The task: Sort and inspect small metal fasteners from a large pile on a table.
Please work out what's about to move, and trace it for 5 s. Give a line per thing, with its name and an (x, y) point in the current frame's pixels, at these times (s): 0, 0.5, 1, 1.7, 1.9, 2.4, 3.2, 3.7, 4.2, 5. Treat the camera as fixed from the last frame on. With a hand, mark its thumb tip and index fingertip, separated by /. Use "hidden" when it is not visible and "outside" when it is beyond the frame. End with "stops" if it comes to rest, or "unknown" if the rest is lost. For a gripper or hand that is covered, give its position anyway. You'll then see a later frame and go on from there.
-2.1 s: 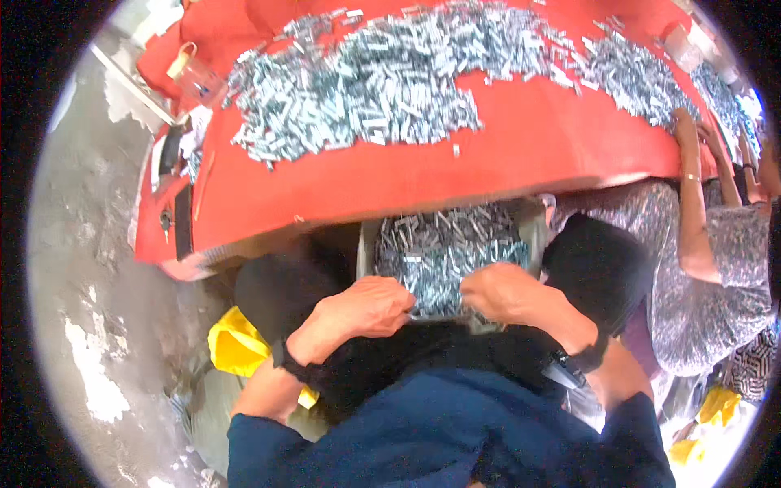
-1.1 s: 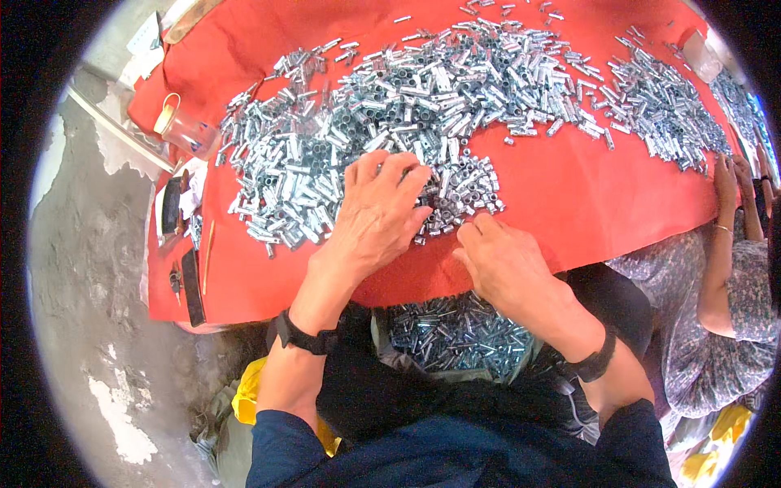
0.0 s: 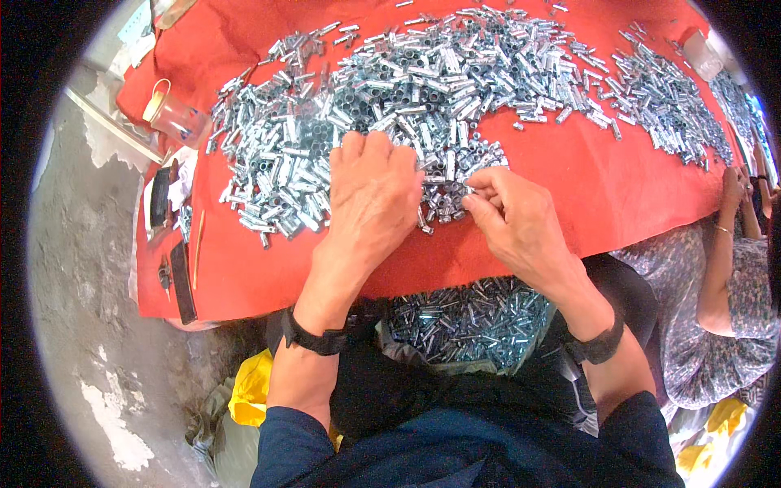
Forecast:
silver metal sleeve: hidden (428, 184) (428, 198) (442, 252) hidden hidden hidden hidden hidden hidden
small metal nut: (469, 190) (441, 200) (449, 202) (451, 259) hidden hidden hidden hidden hidden hidden
silver metal sleeve: hidden hidden hidden hidden hidden (411, 188) (437, 221) (439, 224) hidden hidden
small metal nut: hidden hidden hidden hidden hidden (454, 201) (451, 219) (449, 224) hidden hidden
left hand: (412, 179)/(408, 165) (432, 200)/(429, 165) (430, 187)/(424, 185) (462, 271)/(446, 246) (474, 311)/(462, 296) (402, 221)/(413, 199) (432, 231)/(434, 209) (442, 241)/(438, 220) (472, 316)/(455, 303) (445, 254)/(426, 233)
right hand: (472, 200)/(477, 195) (454, 213)/(449, 204) (461, 210)/(458, 199) (464, 227)/(468, 232) (468, 213)/(470, 204) (466, 207)/(466, 198) (461, 222)/(455, 214) (460, 226)/(460, 227) (445, 232)/(447, 227) (451, 235)/(446, 232)

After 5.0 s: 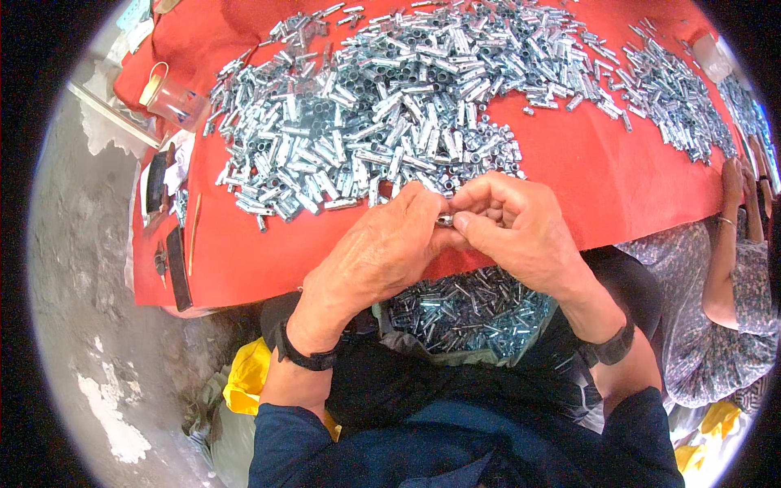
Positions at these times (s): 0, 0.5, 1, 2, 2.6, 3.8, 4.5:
silver metal sleeve: hidden hidden hidden (439, 172) (455, 207) (445, 195) (466, 251)
small metal nut: hidden hidden hidden (472, 190) (473, 203) (471, 202) (471, 253)
left hand: (454, 238)/(434, 216) (447, 227)/(442, 199) (452, 246)/(440, 222) (426, 194)/(440, 182) (447, 218)/(457, 198) (453, 192)/(452, 188) (468, 218)/(463, 245)
right hand: (461, 218)/(456, 215) (464, 214)/(463, 205) (459, 221)/(460, 229) (476, 196)/(487, 189) (474, 214)/(480, 204) (474, 211)/(473, 203) (466, 262)/(485, 246)

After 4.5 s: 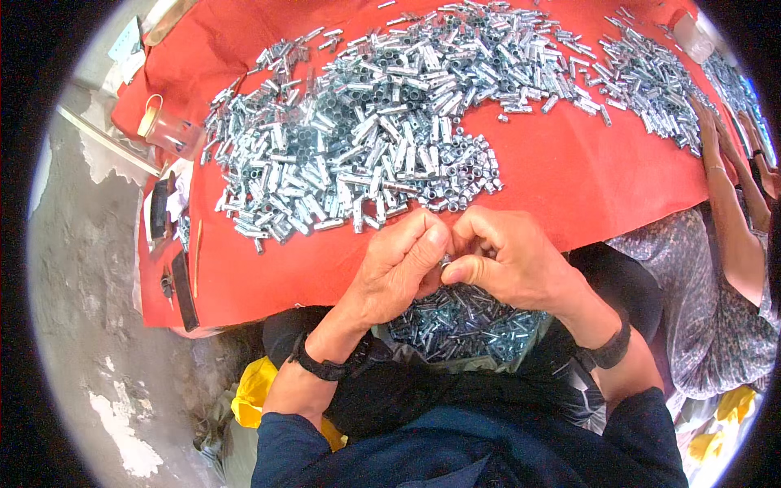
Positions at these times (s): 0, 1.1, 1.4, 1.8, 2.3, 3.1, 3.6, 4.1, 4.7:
silver metal sleeve: hidden hidden (412, 180) (430, 192) (411, 188) (434, 213) (435, 255) hidden hidden
small metal nut: hidden (494, 185) (496, 187) (466, 197) (448, 208) (453, 216) (443, 260) hidden hidden
small metal nut: hidden hidden hidden hidden hidden hidden hidden (492, 182) (463, 200)
left hand: (441, 230)/(440, 256) (416, 197)/(404, 181) (409, 188)/(403, 176) (429, 204)/(427, 187) (418, 193)/(411, 177) (448, 223)/(437, 208) (460, 272)/(434, 252) (426, 206)/(426, 187) (437, 212)/(443, 196)
right hand: (443, 272)/(463, 255) (504, 195)/(507, 185) (501, 191)/(511, 184) (472, 204)/(475, 197) (459, 215)/(453, 205) (458, 226)/(457, 219) (485, 203)/(487, 211) (496, 191)/(505, 184) (470, 207)/(470, 201)

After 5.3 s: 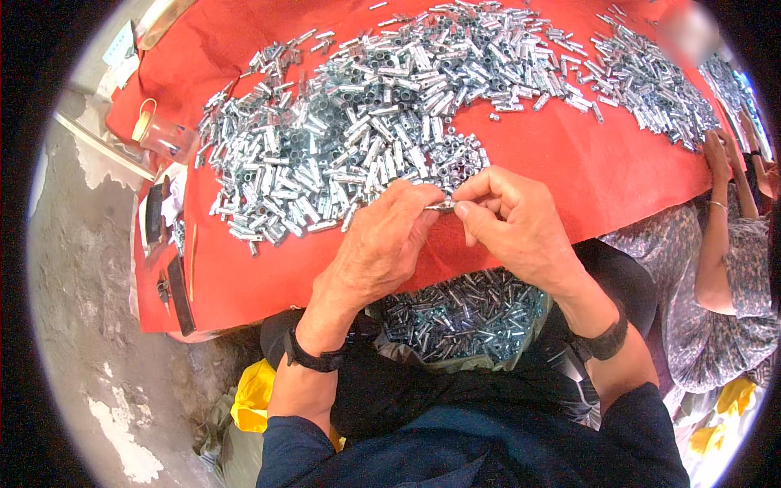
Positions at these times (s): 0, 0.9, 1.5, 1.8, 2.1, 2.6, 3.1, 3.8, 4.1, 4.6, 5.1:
silver metal sleeve: hidden hidden hidden (421, 166) (407, 171) (426, 197) (436, 249) (456, 260) stops
small metal nut: hidden (450, 204) (471, 190) (466, 190) (454, 198) (443, 199) (442, 253) (458, 271) stops
silver metal sleeve: hidden hidden hidden hidden hidden hidden hidden hidden hidden (426, 191) (432, 206)
left hand: (435, 216)/(437, 199) (460, 274)/(455, 258) (418, 184)/(425, 169) (418, 177)/(425, 161) (414, 180)/(414, 162) (426, 194)/(428, 193) (454, 261)/(432, 242) (407, 198)/(409, 186) (418, 206)/(434, 179) (434, 204)/(433, 181) (422, 194)/(424, 197)
right hand: (461, 207)/(461, 207) (465, 215)/(468, 203) (482, 198)/(484, 188) (475, 200)/(475, 191) (458, 204)/(455, 196) (454, 206)/(449, 202) (462, 215)/(468, 225) (463, 208)/(466, 198) (470, 223)/(473, 208) (453, 220)/(452, 213) (451, 213)/(448, 204)

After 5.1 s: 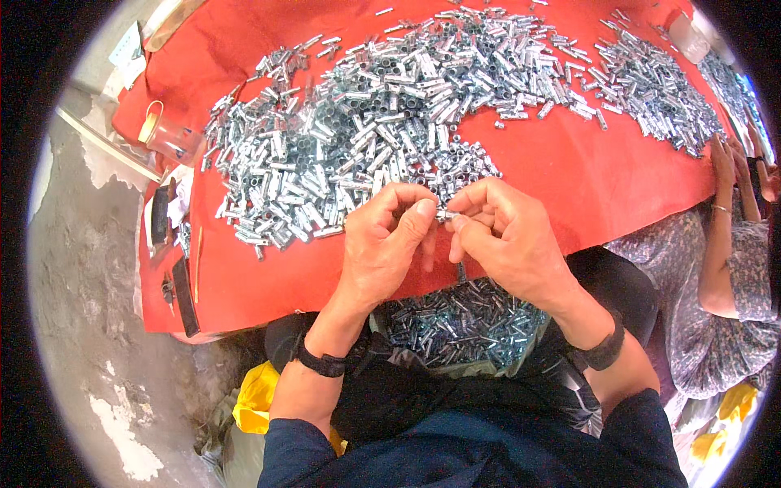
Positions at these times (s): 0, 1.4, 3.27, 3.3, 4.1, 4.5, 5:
silver metal sleeve: hidden (411, 214) (425, 210) (425, 209) (457, 287) hidden hidden
small metal nut: hidden (431, 212) (444, 215) (444, 215) (462, 293) hidden hidden
left hand: (427, 201)/(429, 204) (407, 221)/(404, 200) (424, 201)/(422, 197) (424, 204)/(425, 200) (471, 296)/(455, 278) (467, 305)/(458, 283) (414, 221)/(415, 208)
right hand: (456, 220)/(453, 211) (449, 228)/(448, 218) (448, 223)/(445, 215) (447, 224)/(444, 215) (473, 206)/(477, 211) (462, 225)/(459, 215) (461, 216)/(468, 209)

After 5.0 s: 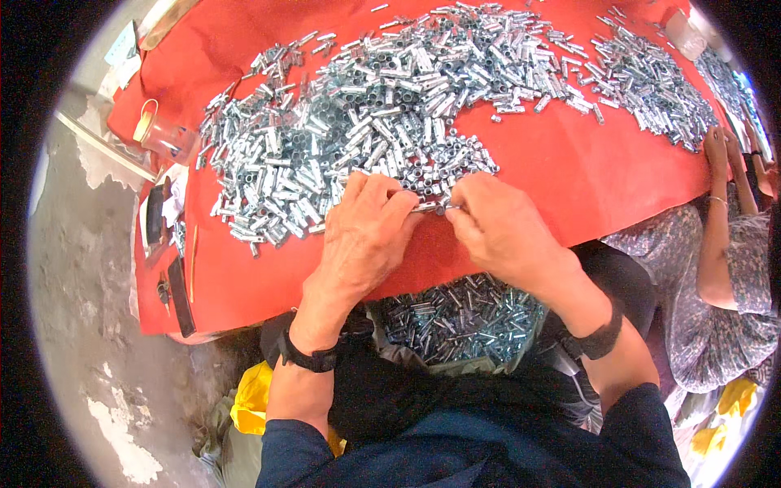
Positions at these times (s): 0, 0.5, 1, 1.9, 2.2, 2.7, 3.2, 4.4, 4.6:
silver metal sleeve: (426, 207) (428, 215) (432, 226) hidden hidden hidden hidden hidden hidden
small metal nut: (449, 207) (446, 213) (446, 228) hidden hidden hidden hidden hidden hidden
silver metal sleeve: hidden hidden hidden (388, 213) (408, 210) (407, 190) (423, 205) stops
left hand: (411, 217)/(411, 203) (421, 224)/(427, 202) (449, 255)/(437, 222) (373, 233)/(361, 201) (401, 220)/(395, 194) (417, 204)/(411, 183) (419, 195)/(419, 197) (427, 206)/(428, 201) (425, 204)/(430, 202)
right hand: (458, 211)/(465, 204) (454, 217)/(456, 214) (450, 232)/(452, 230) (445, 224)/(436, 215) (456, 215)/(459, 204) (463, 210)/(466, 200) (448, 218)/(444, 207) stops

